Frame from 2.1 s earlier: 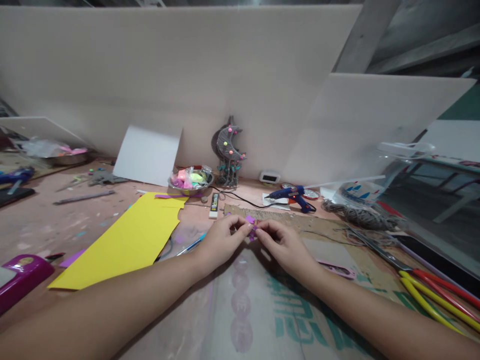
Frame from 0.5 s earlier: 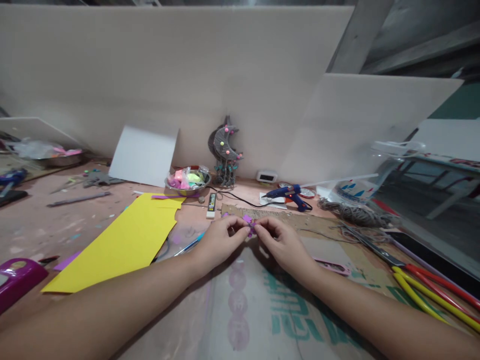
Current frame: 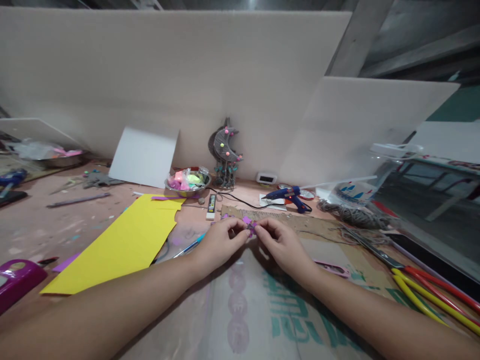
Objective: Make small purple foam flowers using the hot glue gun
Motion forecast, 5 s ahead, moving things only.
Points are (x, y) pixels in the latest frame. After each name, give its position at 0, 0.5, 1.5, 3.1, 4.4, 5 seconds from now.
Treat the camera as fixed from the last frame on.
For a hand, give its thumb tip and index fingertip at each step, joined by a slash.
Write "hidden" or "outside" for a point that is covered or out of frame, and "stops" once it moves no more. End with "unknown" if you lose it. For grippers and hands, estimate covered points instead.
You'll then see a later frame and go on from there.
blue hot glue gun: (287, 195) (287, 195) (287, 195) (296, 188) (292, 226) (287, 228)
left hand: (250, 231)/(251, 234) (249, 230)/(250, 234) (248, 228)/(248, 232) (248, 229)/(249, 232) (248, 226)/(244, 229) (246, 225)/(243, 228)
right hand: (256, 226)/(254, 233) (254, 227)/(253, 234) (257, 226)/(254, 234) (286, 195)/(288, 198) (274, 230)/(266, 223) (269, 235)/(258, 225)

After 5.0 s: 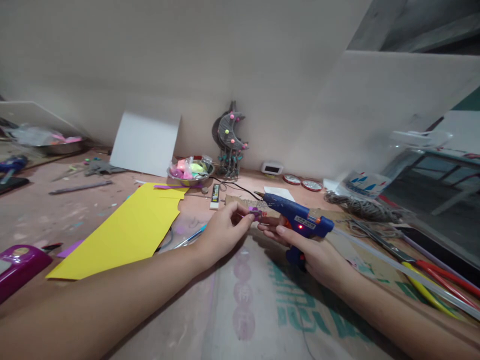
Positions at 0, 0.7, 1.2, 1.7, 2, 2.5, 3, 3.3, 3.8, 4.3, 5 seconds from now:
blue hot glue gun: (299, 219) (321, 215) (314, 225) (308, 235) stops
right hand: (278, 226)/(266, 216) (294, 228)/(290, 227) unknown

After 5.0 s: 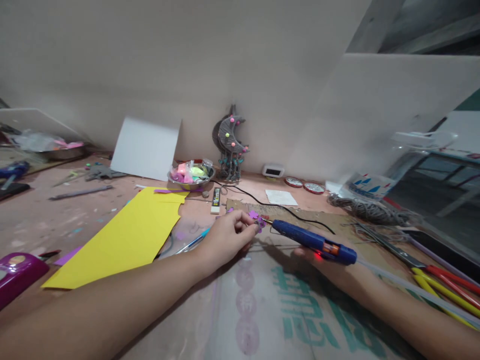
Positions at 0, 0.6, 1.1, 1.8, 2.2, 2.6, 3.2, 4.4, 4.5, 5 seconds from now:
blue hot glue gun: (311, 242) (311, 243) (312, 242) (321, 241) (309, 206) (303, 189) stops
right hand: (293, 245)/(297, 246) (294, 247)/(304, 254) (296, 248)/(305, 254) (305, 243)/(310, 246) unknown

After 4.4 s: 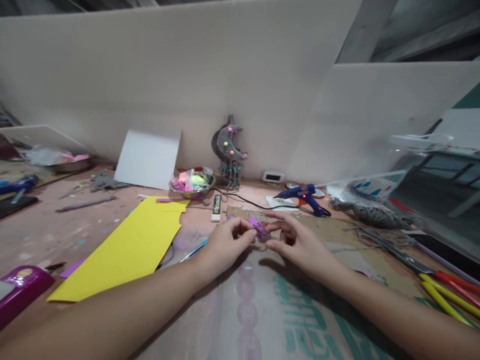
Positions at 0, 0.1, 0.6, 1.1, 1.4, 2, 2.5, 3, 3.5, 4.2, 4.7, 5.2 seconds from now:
small purple foam flower on gray yarn: (260, 231) (259, 229) (259, 230) (259, 229) (259, 230) (262, 235) (261, 237) (264, 243) (263, 242) (265, 242) (265, 242) (263, 238)
left hand: (257, 233)/(254, 236) (255, 231)/(253, 234) (255, 230)/(252, 233) (255, 230)/(253, 233) (256, 231)/(253, 234) (261, 235)/(257, 241) (258, 234)/(257, 241) (260, 242)/(262, 246) (261, 240)/(261, 247) (266, 245)/(265, 243) (261, 239)/(264, 243) (261, 234)/(262, 240)
right hand: (266, 240)/(265, 216) (266, 243)/(264, 216) (266, 238)/(263, 241) (266, 243)/(262, 218) (268, 239)/(264, 227) (268, 237)/(265, 242) (270, 238)/(265, 229) (274, 236)/(265, 234) (268, 231)/(266, 234) (266, 233)/(264, 236) (270, 233)/(263, 234) (270, 230)/(262, 230)

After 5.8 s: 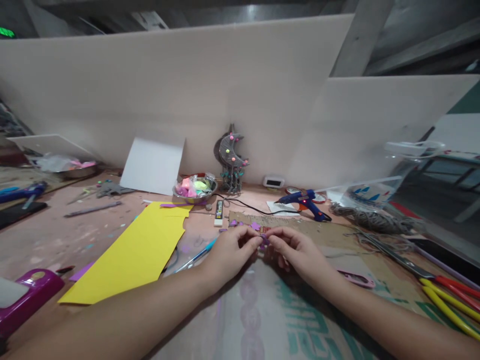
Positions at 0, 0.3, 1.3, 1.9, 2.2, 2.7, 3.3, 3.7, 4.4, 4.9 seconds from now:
left hand: (260, 238)/(262, 245) (263, 243)/(264, 244) (259, 238)/(261, 240) (260, 239)/(262, 242) (262, 243)/(265, 246) (264, 248)/(268, 241) (261, 243)/(264, 248) stops
right hand: (268, 236)/(264, 238) (265, 240)/(265, 244) (265, 245)/(266, 254) (269, 238)/(269, 247) (269, 239)/(266, 241) (267, 240)/(267, 246) (268, 239)/(268, 244) (267, 240)/(267, 247) stops

